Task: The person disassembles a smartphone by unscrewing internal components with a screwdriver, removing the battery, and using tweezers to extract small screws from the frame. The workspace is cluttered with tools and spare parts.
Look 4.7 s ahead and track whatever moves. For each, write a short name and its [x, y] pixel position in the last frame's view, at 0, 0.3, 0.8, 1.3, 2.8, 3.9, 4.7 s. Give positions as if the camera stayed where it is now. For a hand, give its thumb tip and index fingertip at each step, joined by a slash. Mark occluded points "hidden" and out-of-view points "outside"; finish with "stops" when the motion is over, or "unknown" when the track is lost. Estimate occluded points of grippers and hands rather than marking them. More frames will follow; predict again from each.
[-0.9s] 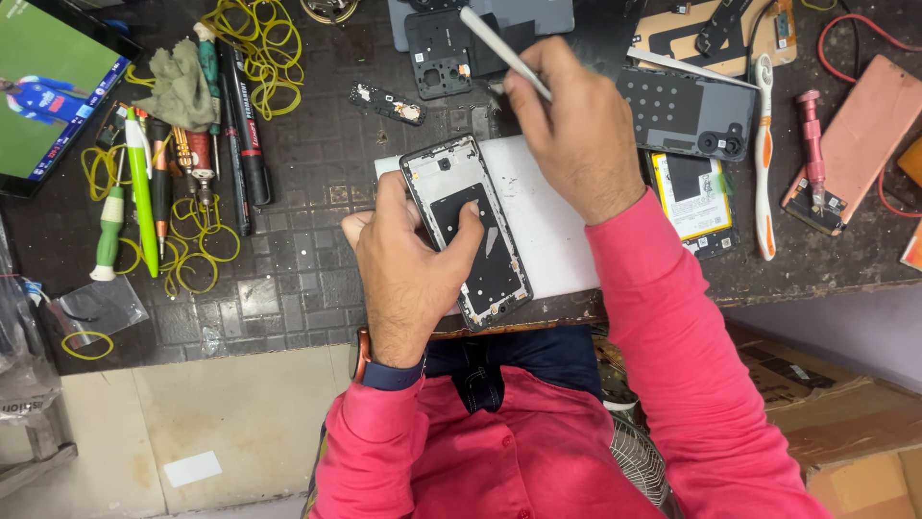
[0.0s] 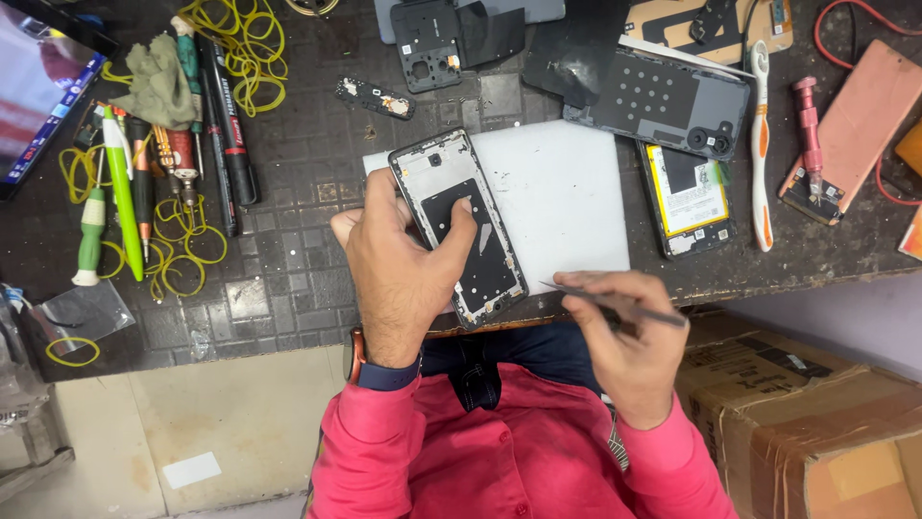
black and silver phone frame: [460, 226] [457, 225] [456, 226] [458, 224] [459, 222] [468, 220] [429, 199]
metal tweezers: [617, 304] [607, 325] [563, 370] [557, 369] [602, 315] [582, 217] [628, 198]
left hand: [465, 208]/[420, 186] [465, 207]/[420, 185] [467, 204]/[421, 188] [470, 202]/[421, 187] [466, 198]/[423, 183] [471, 184]/[437, 132] [430, 167]/[409, 113]
right hand: [573, 295]/[595, 283] [563, 307]/[586, 300] [543, 313]/[535, 314] [540, 324]/[531, 317] [552, 281]/[555, 276] [562, 243]/[550, 238] [577, 208]/[575, 195]

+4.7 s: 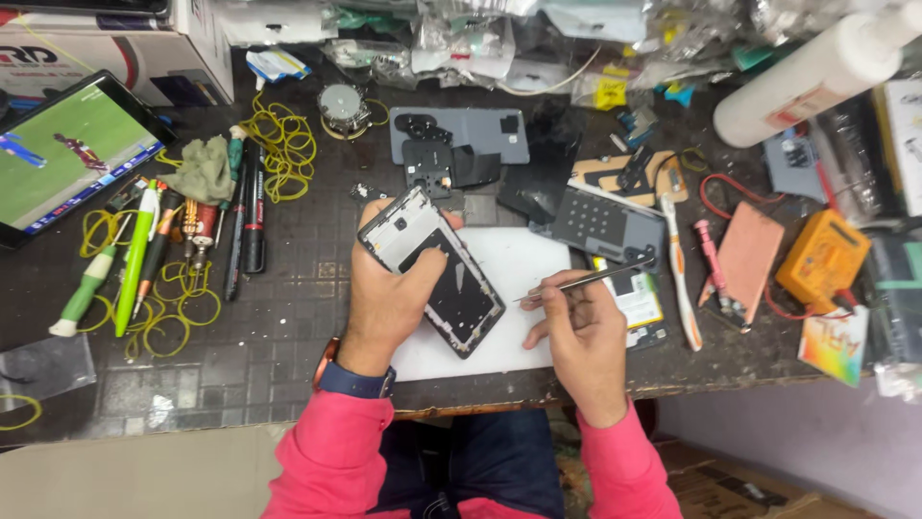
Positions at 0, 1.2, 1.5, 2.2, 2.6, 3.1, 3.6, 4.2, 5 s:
metal tweezers: [583, 281] [569, 287] [567, 285] [570, 286] [568, 293] [583, 304] [564, 360] [548, 365] [567, 313]
left hand: [435, 248]/[423, 209] [431, 250]/[431, 203] [430, 252]/[431, 205] [433, 250]/[432, 209] [435, 250]/[434, 213] [435, 250]/[433, 213] [435, 253]/[435, 213] [439, 253]/[441, 219] [441, 251]/[445, 217]
right hand: [546, 289]/[543, 280] [531, 294]/[532, 291] [528, 295]/[529, 293] [528, 297]/[528, 295] [527, 298]/[528, 294] [546, 293]/[538, 284] [529, 329]/[543, 325] [526, 336]/[524, 324] [532, 308]/[527, 299]

